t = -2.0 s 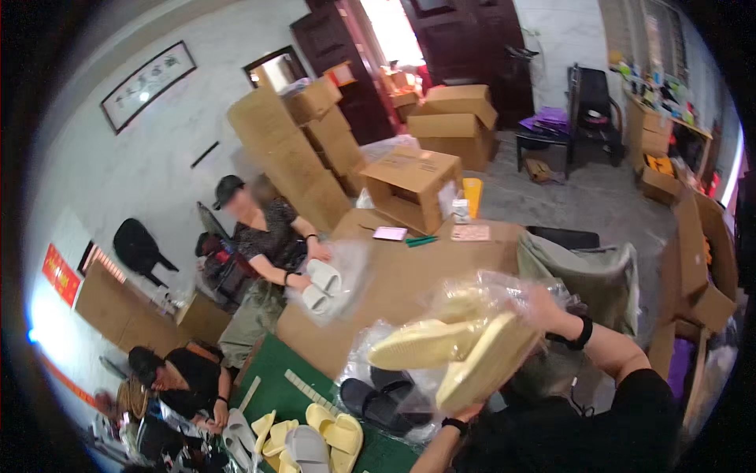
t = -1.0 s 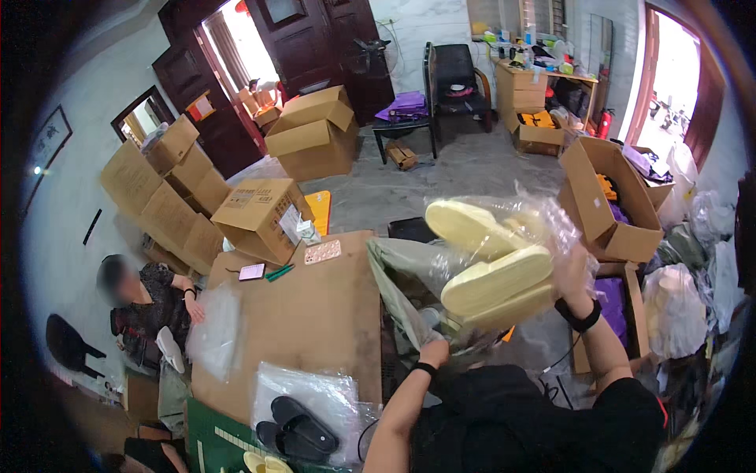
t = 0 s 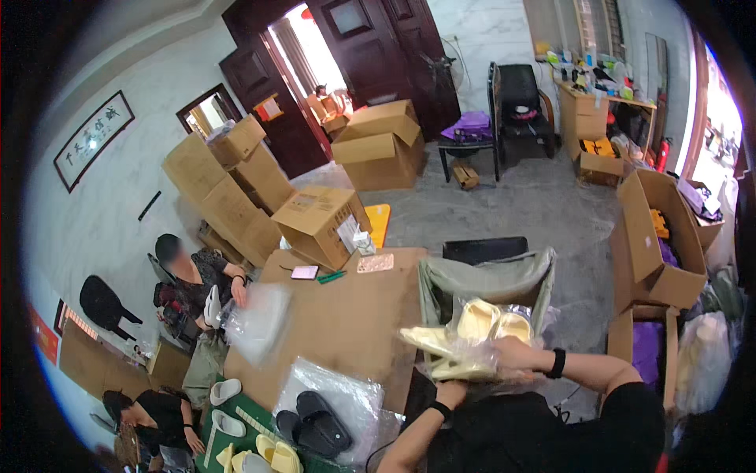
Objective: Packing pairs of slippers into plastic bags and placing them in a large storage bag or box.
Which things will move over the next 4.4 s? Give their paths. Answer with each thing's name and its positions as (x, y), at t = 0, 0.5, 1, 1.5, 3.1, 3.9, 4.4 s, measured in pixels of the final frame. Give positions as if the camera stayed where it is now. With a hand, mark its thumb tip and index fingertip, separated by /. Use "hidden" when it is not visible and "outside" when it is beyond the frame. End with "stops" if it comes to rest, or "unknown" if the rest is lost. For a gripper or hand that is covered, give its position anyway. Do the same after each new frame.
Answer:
bagged yellow slippers bundle: (475, 339) (494, 329) (487, 341) (492, 341) (499, 337) hidden hidden
large green woven sack: (484, 296) (489, 312) (486, 315) (492, 311) (483, 314) (455, 303) (455, 303)
left hand: (466, 382)/(468, 371) (477, 388)/(478, 389) (477, 388)/(480, 386) (483, 387)/(486, 385) (433, 426)/(438, 418) (377, 443)/(369, 436) (378, 445)/(361, 441)
right hand: (492, 360)/(483, 350) (528, 310)/(529, 307) (503, 351)/(504, 350) (519, 351)/(517, 341) (512, 379)/(514, 378) (381, 429)/(376, 427) (345, 432)/(337, 432)

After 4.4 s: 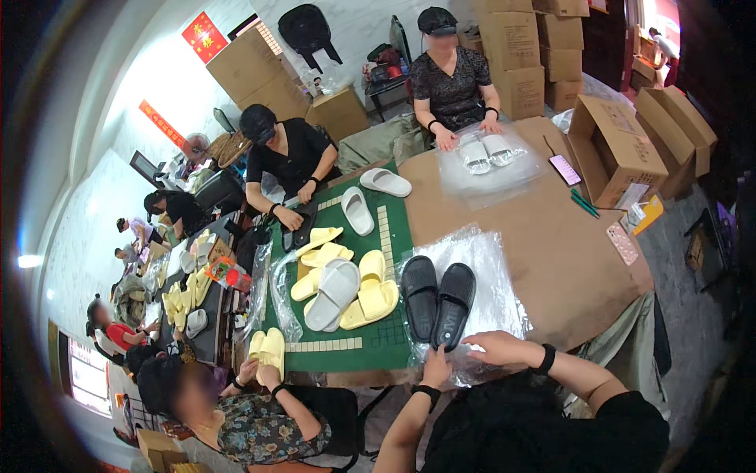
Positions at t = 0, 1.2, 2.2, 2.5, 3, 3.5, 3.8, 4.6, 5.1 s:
pair of black slippers: (437, 303) (430, 292) (473, 316) (487, 354) (481, 349) (470, 364) (482, 363) (497, 348) (489, 361)
left hand: (447, 362)/(442, 345) (454, 376)/(458, 357) (448, 359)/(448, 344) (455, 341)/(451, 324) (450, 340)/(436, 322) (443, 343)/(439, 331) (433, 345)/(428, 329) (437, 325)/(436, 323) (441, 336)/(434, 324)
right hand: (465, 359)/(457, 347) (457, 314)/(462, 305) (481, 320)/(473, 312) (507, 347)/(494, 343) (515, 343)/(507, 343) (512, 353)/(502, 351) (511, 351)/(498, 349) (512, 341)/(509, 339) (505, 351)/(502, 353)

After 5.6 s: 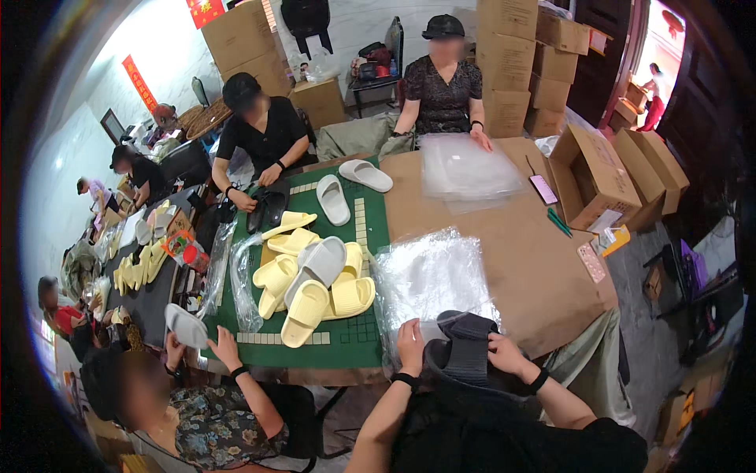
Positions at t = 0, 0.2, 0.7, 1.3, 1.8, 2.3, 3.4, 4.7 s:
pair of black slippers: (467, 351) (468, 350) (488, 331) (491, 321) (463, 331) (483, 337) (492, 322) (476, 287)
clear plastic bag: hidden hidden (428, 288) (451, 287) (436, 284) (435, 287) (445, 284) (467, 295)
left hand: (418, 325)/(417, 322) (421, 325)/(419, 324) (435, 322)/(434, 323) (461, 336)/(461, 331) (427, 311)/(423, 309) (438, 305)/(432, 295) (443, 318)/(457, 299) (488, 367)/(514, 352)
right hand: (486, 353)/(485, 352) (484, 353)/(487, 351) (494, 338)/(501, 339) (495, 332)/(500, 330) (468, 335)/(472, 332) (488, 342)/(491, 339) (492, 331)/(498, 331) (476, 291)/(483, 281)

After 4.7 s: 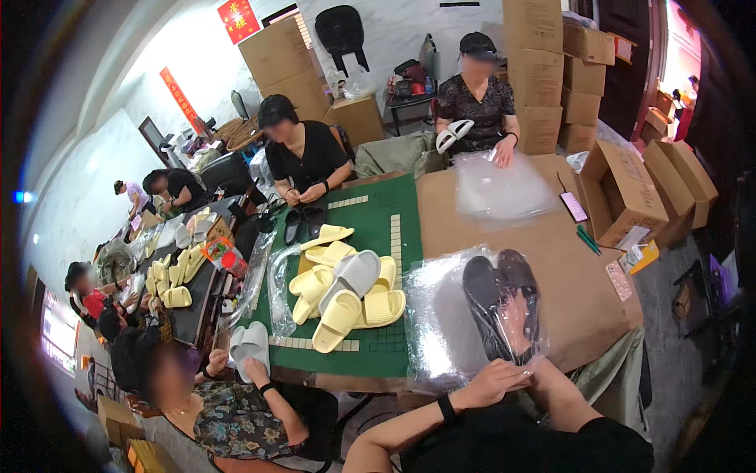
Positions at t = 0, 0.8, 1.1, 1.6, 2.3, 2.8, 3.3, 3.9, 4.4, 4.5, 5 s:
pair of black slippers: (501, 303) (561, 295) stops
clear plastic bag: (490, 310) (560, 301) stops
pair of yellow slippers: (325, 307) (325, 309) (326, 299) (415, 274) (474, 316) (474, 316) (474, 316) (474, 316) (473, 319) (476, 318) (470, 312)
left hand: (506, 380)/(531, 367) (344, 322)/(319, 321) (334, 298)/(319, 290) (408, 277)/(401, 265) (508, 359)/(515, 339) (505, 362)/(511, 348) (477, 332)/(480, 313) (469, 319)/(476, 309) (444, 373)/(442, 356) (443, 376)/(441, 362) (446, 381)/(457, 372)
right hand: (501, 307)/(509, 297) (582, 327)/(588, 316) (584, 347)/(589, 343) (498, 308)/(496, 303) (483, 282)/(478, 277) (452, 313)/(446, 301) (455, 315)/(456, 297) (430, 377)/(429, 369) (460, 357)/(463, 344) (460, 349)/(462, 333) (462, 330)/(465, 307)

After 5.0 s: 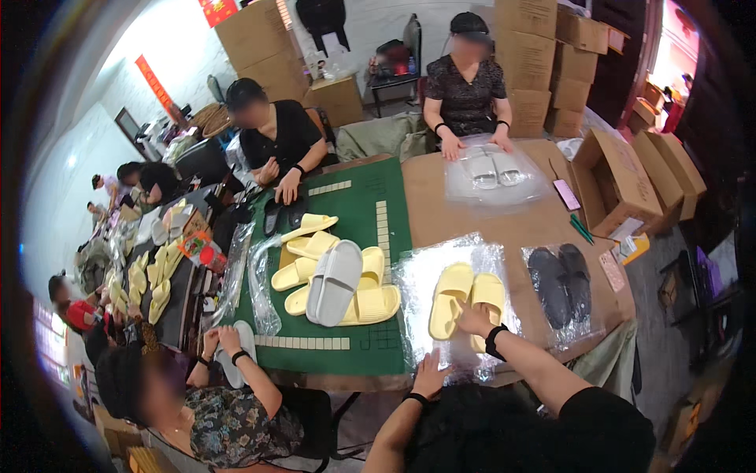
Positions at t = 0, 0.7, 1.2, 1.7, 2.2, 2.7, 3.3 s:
pair of yellow slippers: (468, 305) (504, 306) (508, 375) (494, 363) (509, 342) (495, 335) (496, 299)
clear plastic bag: hidden hidden (452, 304) (457, 300) (453, 304) (456, 306) (469, 294)
left hand: (442, 374)/(453, 364) (449, 370)/(458, 355) (446, 350)/(447, 339) (446, 337)/(450, 323) (458, 335)/(457, 316) (472, 342)/(482, 322) (491, 360)/(510, 345)
right hand: (458, 321)/(460, 297) (506, 325)/(514, 306) (515, 377)/(508, 368) (494, 370)/(493, 361) (503, 354)/(503, 345) (494, 350)/(496, 337) (485, 322)/(491, 309)

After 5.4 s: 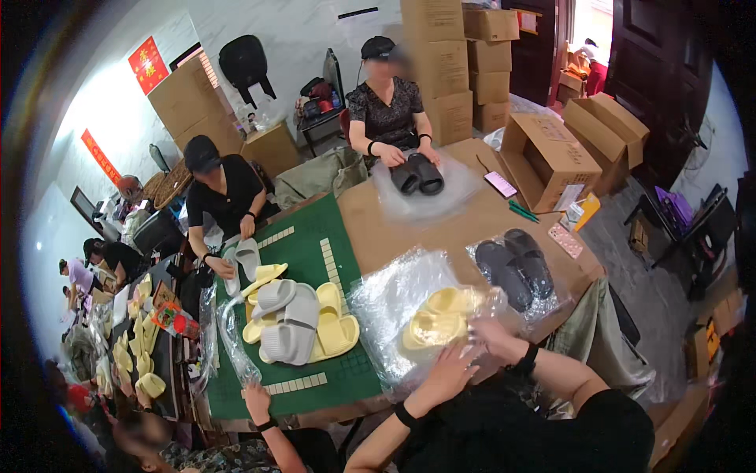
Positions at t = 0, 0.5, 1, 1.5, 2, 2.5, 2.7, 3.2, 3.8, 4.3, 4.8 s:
pair of yellow slippers: (446, 317) (503, 231) (502, 240) stops
clear plastic bag: (455, 325) (507, 243) (506, 250) stops
pair of light grey slippers: (281, 323) (281, 323) (281, 323) (274, 328) (276, 332) (345, 312) (394, 305) (418, 303) stops
left hand: (472, 365)/(475, 345) (420, 366)/(418, 351) (338, 346)/(325, 334) (277, 339)/(264, 342) (278, 333)/(278, 331) (357, 312)/(337, 290) (400, 306)/(391, 293) (471, 341)/(465, 309) (456, 345)/(452, 321) (396, 306)/(397, 296) (373, 295)/(371, 286)
right hand: (469, 320)/(467, 316) (526, 260)/(527, 257) (498, 302)/(496, 303) (478, 335)/(477, 336) (473, 339)/(472, 339) (432, 322)/(430, 317) (432, 312)/(429, 307) (399, 311)/(393, 303) (367, 340)/(350, 335) (383, 284)/(375, 282) (391, 386)/(381, 370)

